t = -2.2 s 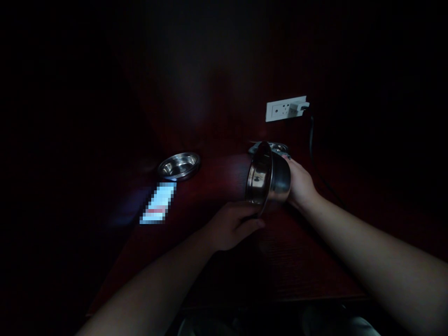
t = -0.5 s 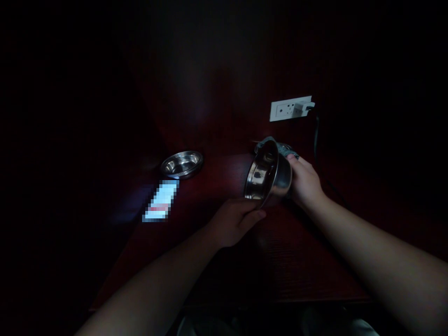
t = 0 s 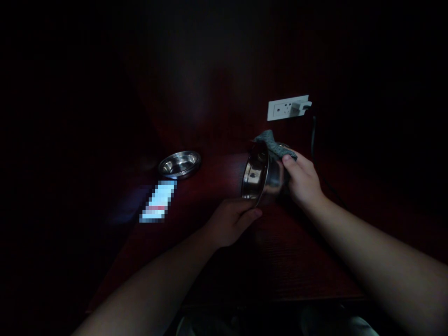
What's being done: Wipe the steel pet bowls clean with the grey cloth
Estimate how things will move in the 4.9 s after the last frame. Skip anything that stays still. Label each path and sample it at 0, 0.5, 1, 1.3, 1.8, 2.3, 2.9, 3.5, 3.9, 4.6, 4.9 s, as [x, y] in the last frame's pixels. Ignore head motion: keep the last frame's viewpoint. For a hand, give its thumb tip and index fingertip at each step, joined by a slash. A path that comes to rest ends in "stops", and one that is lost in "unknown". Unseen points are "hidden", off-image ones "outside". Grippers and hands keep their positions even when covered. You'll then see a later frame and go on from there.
steel pet bowl: [262, 177] [265, 176] [265, 174] [265, 175] [265, 177] [266, 175] [266, 170] [250, 164] [237, 158] [229, 164] [234, 167]
grey cloth: [279, 149] [280, 149] [280, 148] [280, 147] [278, 149] [280, 148] [286, 195] [272, 191] [257, 188] [258, 187] [261, 176]
left hand: [262, 211]/[264, 217] [261, 214]/[268, 214] [262, 214]/[268, 214] [261, 213]/[265, 216] [264, 216]/[272, 213] [263, 218]/[274, 212] [258, 214]/[271, 208] [253, 202]/[263, 195] [244, 189]/[253, 188] [240, 186]/[239, 199] [242, 188]/[243, 200]
right hand: [283, 155]/[273, 151] [285, 152]/[275, 157] [287, 152]/[276, 158] [289, 152]/[279, 161] [284, 152]/[273, 154] [283, 152]/[272, 156] [277, 158]/[273, 168] [263, 178]/[260, 180] [256, 188]/[254, 191] [260, 185]/[259, 190] [267, 178]/[266, 182]

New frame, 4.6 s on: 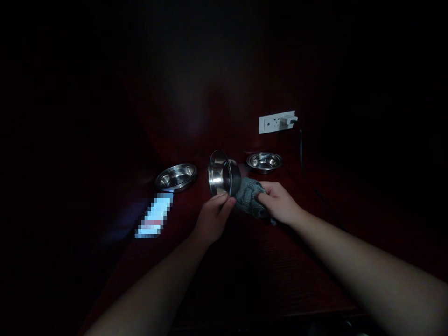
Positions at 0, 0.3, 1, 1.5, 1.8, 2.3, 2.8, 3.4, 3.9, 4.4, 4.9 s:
steel pet bowl: [224, 176] [229, 179] [237, 179] [232, 175] [230, 173] [221, 176] [227, 176] [238, 181] [239, 181] [234, 178] [237, 178]
grey cloth: [252, 198] [254, 188] [260, 175] [254, 194] [251, 203] [245, 205] [246, 206] [261, 179] [264, 172] [258, 189] [258, 196]
left hand: [235, 198]/[234, 211] [237, 200]/[238, 211] [231, 198]/[232, 211] [226, 195]/[238, 194] [225, 193]/[238, 190] [222, 194]/[238, 190] [232, 198]/[244, 200] [231, 198]/[233, 216] [223, 198]/[236, 212] [221, 202]/[239, 208] [227, 203]/[245, 204]
right hand: [254, 196]/[253, 201] [259, 189]/[259, 194] [262, 183]/[255, 181] [251, 194]/[250, 197] [248, 203]/[250, 204] [245, 210]/[244, 210] [245, 208]/[246, 210] [261, 182]/[257, 180] [266, 176]/[256, 170] [253, 190]/[250, 188] [251, 196]/[250, 196]

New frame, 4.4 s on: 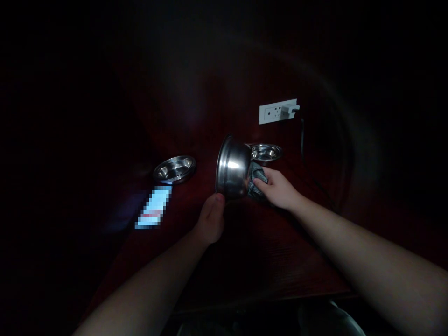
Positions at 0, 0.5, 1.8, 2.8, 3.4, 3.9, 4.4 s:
steel pet bowl: [233, 169] [236, 169] [232, 167] [239, 175] [243, 180] [237, 180] [232, 176]
grey cloth: [258, 180] [255, 187] [244, 203] [251, 173] [289, 168] [282, 177] [256, 209]
left hand: [220, 193]/[238, 199] [226, 194]/[244, 195] [225, 187]/[240, 186] [235, 189]/[243, 199] [242, 199]/[242, 202] [238, 199]/[241, 196] [231, 193]/[237, 191]
right hand: [252, 181]/[249, 179] [250, 187]/[249, 187] [253, 205]/[248, 207] [270, 174]/[268, 174] [284, 159]/[281, 172] [274, 168]/[277, 164] [271, 167]/[272, 156]

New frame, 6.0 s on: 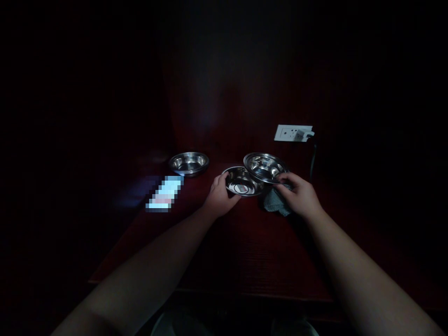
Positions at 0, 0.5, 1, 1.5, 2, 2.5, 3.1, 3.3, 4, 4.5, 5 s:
steel pet bowl: [242, 183] [241, 187] [244, 176] [245, 180] [247, 183] [250, 181] [252, 181] [253, 181] [255, 181] [270, 172] [278, 166]
small steel pet bowl: [265, 168] [253, 176] [248, 183] [249, 183] [249, 184] [250, 182] [252, 181] [253, 181] [255, 181] [270, 171] [278, 165]
grey cloth: [275, 202] [275, 202] [275, 202] [275, 202] [275, 202] [275, 202] [275, 202] [275, 202] [275, 202] [275, 202] [301, 201]
left hand: [239, 196]/[228, 173] [239, 198]/[228, 168] [240, 199]/[236, 178] [241, 198]/[238, 187] [241, 199]/[238, 187] [239, 197]/[236, 184] [237, 195]/[232, 179] [237, 196]/[233, 179] [239, 196]/[236, 179] [253, 185]/[251, 172] [264, 175]/[262, 166]
right hand: [276, 185]/[276, 181] [265, 190]/[265, 186] [259, 192]/[258, 186] [260, 191]/[258, 189] [262, 196]/[257, 189] [262, 191]/[254, 187] [262, 188]/[263, 177] [262, 187]/[263, 177] [259, 188]/[263, 176] [273, 179]/[277, 179] unknown

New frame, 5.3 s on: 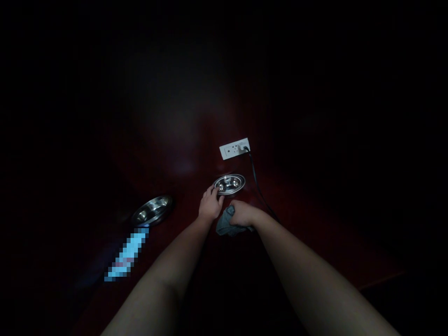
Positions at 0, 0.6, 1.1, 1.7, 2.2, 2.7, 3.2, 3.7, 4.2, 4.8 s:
steel pet bowl: [152, 211] [152, 211] [155, 211] [154, 203] [178, 211] [197, 215] [199, 217] [200, 212] [197, 217] [198, 219]
grey cloth: [228, 223] [226, 214] [222, 218] [224, 218] [224, 201] [226, 198] [222, 211] [220, 209] [221, 201] [208, 208]
left hand: [222, 197]/[220, 188] [180, 213]/[175, 200] [161, 218]/[159, 214] [148, 208]/[150, 207] [167, 225]/[169, 224] [182, 230]/[186, 231] [187, 235]/[191, 235] [184, 226]/[191, 210] [186, 228]/[192, 222] [187, 227]/[189, 211]
right hand: [233, 224]/[229, 215] [226, 214]/[224, 203] [230, 218]/[225, 214] [228, 218]/[226, 216] [225, 197]/[223, 195] [229, 195]/[229, 190] [224, 205]/[222, 202] [221, 202]/[223, 202] [227, 199]/[226, 195] [217, 213]/[207, 208]

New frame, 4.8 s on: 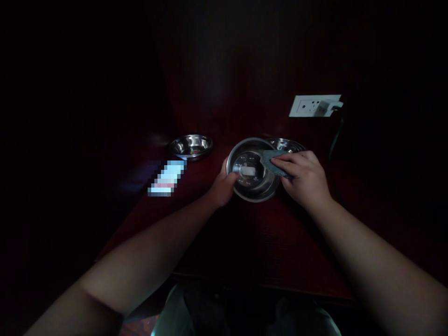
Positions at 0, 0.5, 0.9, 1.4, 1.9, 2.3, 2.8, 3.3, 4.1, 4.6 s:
steel pet bowl: [253, 170] [256, 168] [259, 170] [260, 170] [256, 169] [250, 170] [253, 168] [260, 172] [270, 181] hidden
grey cloth: [275, 162] [265, 176] [260, 189] [256, 191] [258, 194] [253, 189] [252, 189] [253, 193] [257, 185] [260, 174]
left hand: [238, 173]/[240, 158] [239, 164]/[241, 153] [239, 164]/[242, 154] [242, 167]/[243, 157] [229, 152]/[254, 164] [230, 162]/[243, 165] [235, 167]/[248, 168] [237, 159]/[259, 166] [245, 167]/[260, 169] unknown
right hand: [279, 172]/[268, 162] [270, 187]/[260, 177] [262, 198]/[252, 191] [258, 204]/[247, 190] [266, 202]/[246, 194] [267, 200]/[249, 191] [256, 203]/[245, 189] [258, 201]/[244, 191] [258, 194]/[242, 179] [267, 180]/[257, 176]

